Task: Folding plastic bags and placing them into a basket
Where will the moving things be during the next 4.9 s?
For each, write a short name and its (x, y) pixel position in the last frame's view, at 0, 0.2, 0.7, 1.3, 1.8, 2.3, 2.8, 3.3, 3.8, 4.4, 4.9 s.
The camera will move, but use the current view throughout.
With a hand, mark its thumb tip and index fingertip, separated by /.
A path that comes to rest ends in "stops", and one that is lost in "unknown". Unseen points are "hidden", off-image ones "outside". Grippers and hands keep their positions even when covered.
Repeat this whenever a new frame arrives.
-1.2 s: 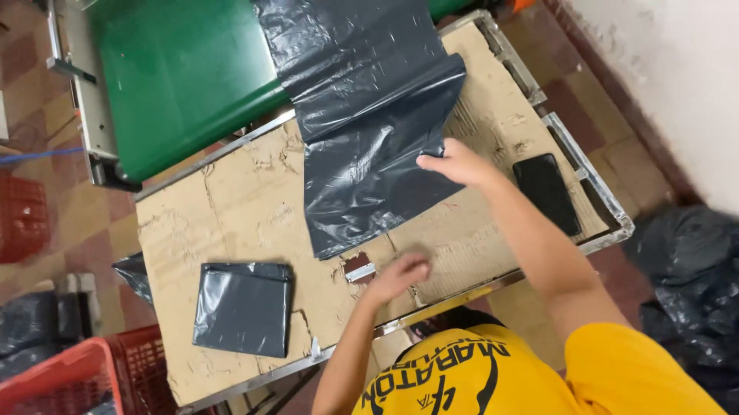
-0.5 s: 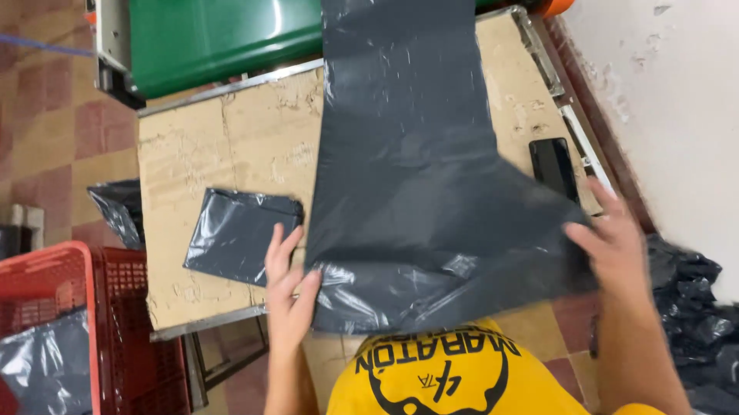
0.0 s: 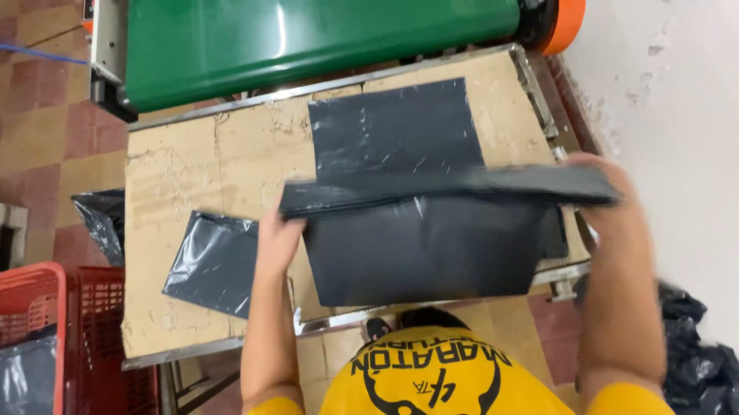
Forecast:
black plastic bag: (421, 219) (412, 186) (407, 176) (405, 200) (414, 215) (420, 225) (477, 225) (464, 253) (258, 286) (260, 283) outside
left hand: (308, 214)/(306, 189) (324, 139)/(318, 127) (337, 146)/(327, 126) (305, 152)/(345, 161) (365, 251)/(347, 226) (393, 293)/(381, 290) (435, 184)/(429, 205) (438, 224)/(428, 217) (208, 269)/(192, 269) (216, 268)/(208, 260) outside
right hand: (561, 182)/(559, 169) (489, 112)/(485, 113) (451, 96)/(461, 64) (480, 170)/(475, 161) (491, 246)/(483, 234) (424, 293)/(412, 255) (504, 265)/(499, 260) (509, 250)/(526, 223) (291, 261)/(289, 251) (267, 250)/(261, 226) outside

